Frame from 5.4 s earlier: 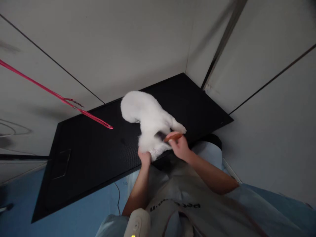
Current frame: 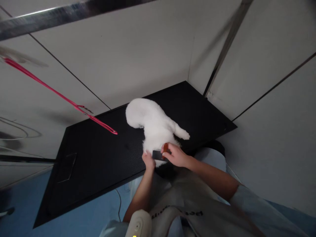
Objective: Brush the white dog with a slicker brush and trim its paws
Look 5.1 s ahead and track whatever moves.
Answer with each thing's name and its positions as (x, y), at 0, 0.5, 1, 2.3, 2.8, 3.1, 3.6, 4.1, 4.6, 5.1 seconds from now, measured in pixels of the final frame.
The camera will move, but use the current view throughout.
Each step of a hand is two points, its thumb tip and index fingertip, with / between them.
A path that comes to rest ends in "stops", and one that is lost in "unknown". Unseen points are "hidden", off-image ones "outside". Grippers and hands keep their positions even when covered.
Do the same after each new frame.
slicker brush with orange handle: (161, 153) (175, 130) (172, 140) (181, 133) (185, 144) (182, 142) (186, 136) (191, 138) (182, 147) (188, 141)
left hand: (148, 148)/(152, 151) (151, 148)/(152, 154) (154, 149)/(154, 149) (161, 151)/(159, 149) (163, 147)/(163, 144) (166, 142)/(164, 142) (165, 141)/(163, 143) (165, 143)/(163, 144) (165, 146)/(163, 146) (165, 146)/(163, 147)
right hand: (167, 145)/(165, 145) (175, 137)/(175, 135) (176, 135)/(177, 135) (180, 133)/(181, 132) (190, 139)/(191, 139) (188, 136)/(189, 135) (190, 134)/(191, 133) (192, 136)/(194, 136) (189, 143)/(189, 143) (191, 139)/(192, 139)

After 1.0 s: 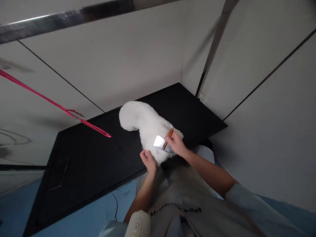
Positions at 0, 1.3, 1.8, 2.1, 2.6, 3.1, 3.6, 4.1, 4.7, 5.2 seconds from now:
slicker brush with orange handle: (164, 142) (173, 134) (177, 144) (174, 143) (178, 137) (183, 138) (174, 148) (180, 141) (171, 136) (165, 136)
left hand: (148, 150)/(148, 151) (154, 153)/(153, 150) (156, 148)/(156, 146) (159, 143)/(157, 143) (157, 142)/(156, 145) (158, 145)/(156, 145) (158, 147)/(156, 148) (158, 148)/(157, 149) (160, 147)/(156, 145) (161, 147)/(157, 144)
right hand: (168, 137)/(169, 136) (172, 134)/(173, 133) (182, 140)/(183, 140) (180, 137)/(181, 136) (181, 135)/(182, 134) (184, 136)/(185, 137) (181, 143)/(181, 143) (182, 139)/(184, 139) (172, 133)/(173, 131) (167, 128)/(169, 126)

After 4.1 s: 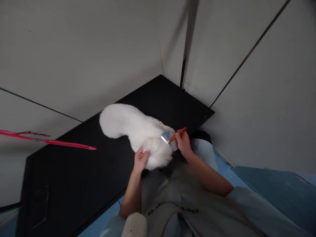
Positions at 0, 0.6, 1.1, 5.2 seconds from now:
slicker brush with orange handle: (171, 138) (161, 135) (154, 137) (159, 128)
left hand: (149, 150)/(149, 151) (151, 148)/(148, 147) (153, 148)/(148, 146) (157, 154)/(156, 152)
right hand: (173, 136)/(174, 135) (161, 131)/(162, 129) (155, 128)/(157, 125) (157, 131)/(157, 129)

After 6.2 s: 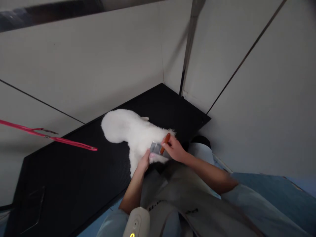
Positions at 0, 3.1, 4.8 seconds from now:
slicker brush with orange handle: (161, 147) (160, 156) (160, 164)
right hand: (167, 140)/(167, 139) (160, 179)/(156, 178) (163, 174)/(162, 173)

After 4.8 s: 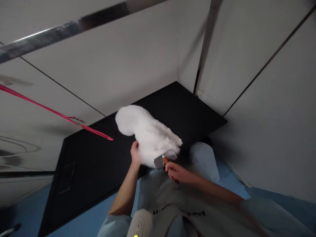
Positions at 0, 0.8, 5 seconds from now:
slicker brush with orange handle: (164, 160) (154, 139) (150, 148)
right hand: (166, 170)/(165, 169) (157, 134)/(160, 134) (155, 138)/(157, 138)

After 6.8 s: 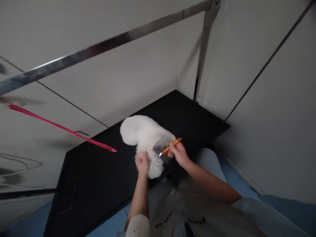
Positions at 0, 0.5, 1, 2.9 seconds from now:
slicker brush with orange handle: (164, 149) (164, 149) (177, 142) (160, 159)
right hand: (171, 141)/(171, 143) (173, 141)/(173, 144) (178, 139)/(179, 141) (166, 147)/(166, 145)

